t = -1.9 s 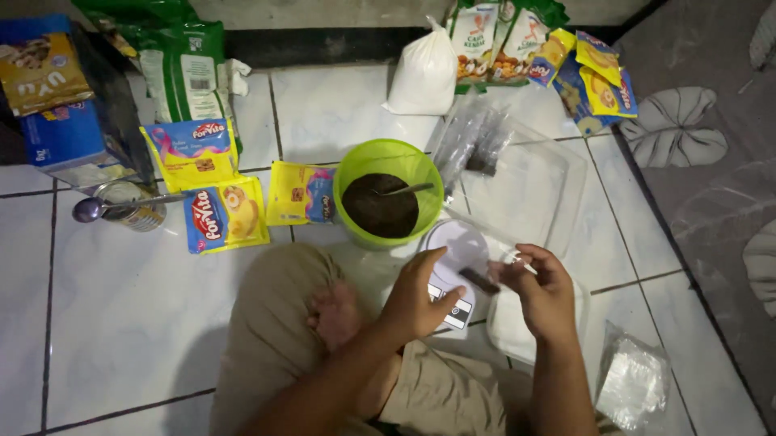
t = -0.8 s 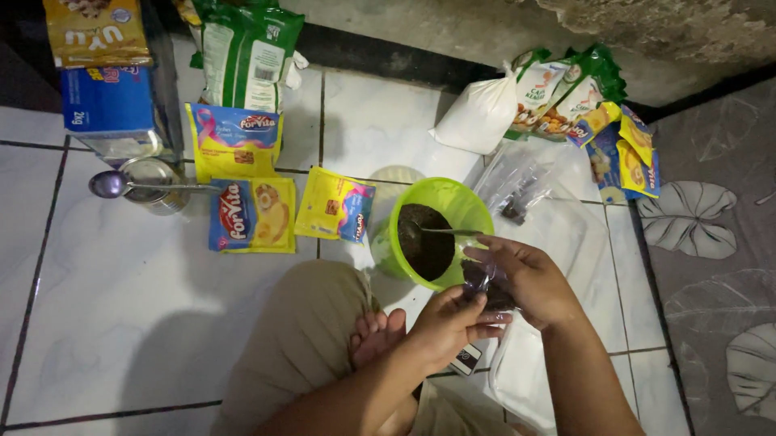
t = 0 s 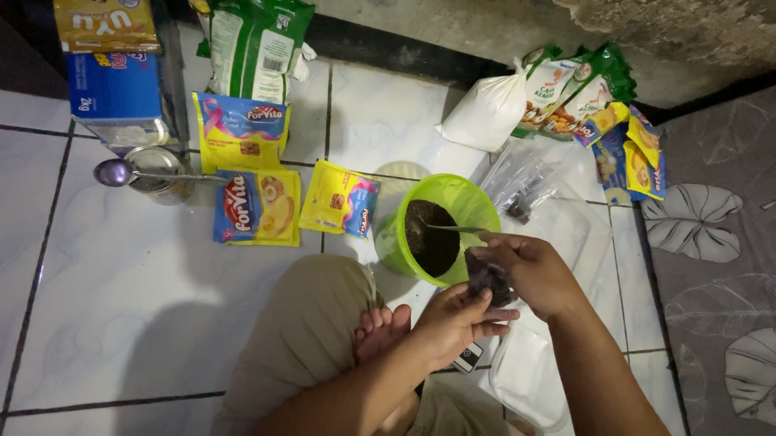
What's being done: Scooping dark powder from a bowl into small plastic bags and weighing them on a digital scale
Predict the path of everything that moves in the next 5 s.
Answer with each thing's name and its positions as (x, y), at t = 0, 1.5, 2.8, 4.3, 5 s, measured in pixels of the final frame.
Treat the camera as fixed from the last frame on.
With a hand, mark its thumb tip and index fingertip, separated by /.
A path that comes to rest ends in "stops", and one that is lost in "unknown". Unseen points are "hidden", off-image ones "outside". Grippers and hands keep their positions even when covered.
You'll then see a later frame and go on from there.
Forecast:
small clear plastic bag of dark powder: (490, 279) (484, 278) (507, 301) (490, 292) (521, 344)
left hand: (489, 292)/(497, 290) (490, 293)/(500, 289) (486, 394)/(475, 382) (469, 412)/(448, 401) (519, 347)/(506, 309)
right hand: (493, 244)/(480, 245) (492, 246)/(473, 235) (535, 299)/(528, 297) (529, 315)/(528, 312) (564, 323)/(560, 312)

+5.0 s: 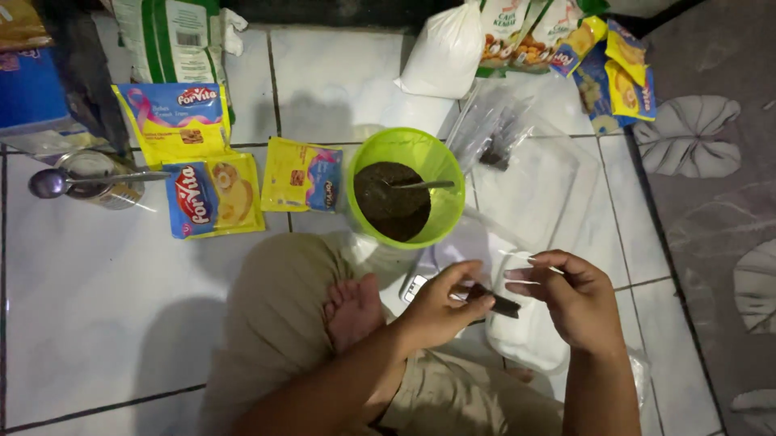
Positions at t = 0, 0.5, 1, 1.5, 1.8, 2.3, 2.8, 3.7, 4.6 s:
small clear plastic bag of dark powder: (497, 300) (467, 251) (459, 245) (459, 246) (459, 246) (457, 243) (457, 244) (458, 243) (471, 255)
left hand: (489, 304)/(477, 267) (454, 265)/(460, 258) (453, 260)/(456, 255) (453, 261)/(456, 258) (455, 262)/(463, 254) (456, 262)/(464, 251) (455, 262)/(464, 253) (457, 264)/(463, 255) (452, 266)/(449, 245)
right hand: (533, 273)/(529, 262) (465, 212)/(442, 202) (446, 203)/(432, 205) (447, 209)/(434, 209) (448, 208)/(432, 214) (451, 207)/(435, 204) (449, 210)/(437, 206) (449, 208)/(434, 207) (508, 260)/(493, 234)

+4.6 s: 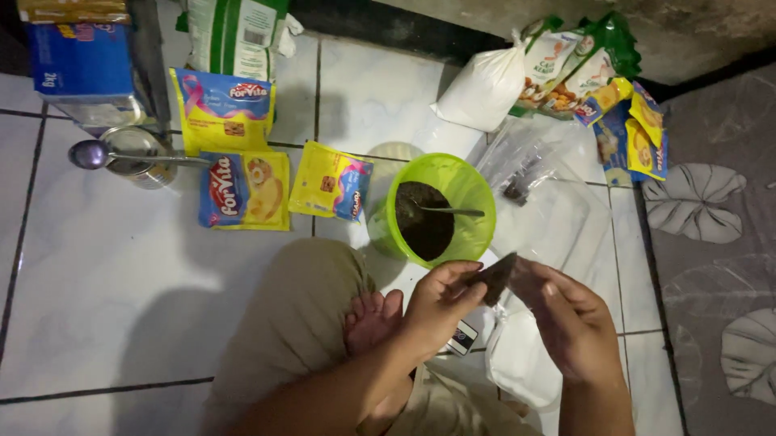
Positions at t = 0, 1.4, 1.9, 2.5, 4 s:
left hand: (483, 289)/(479, 267) (457, 388)/(450, 382) (451, 391)/(442, 388) (451, 390)/(446, 386) (450, 380)/(450, 382)
right hand: (546, 291)/(531, 264) (526, 296)/(526, 291) (528, 299)/(528, 295) (522, 299)/(523, 294) (533, 290)/(533, 287)

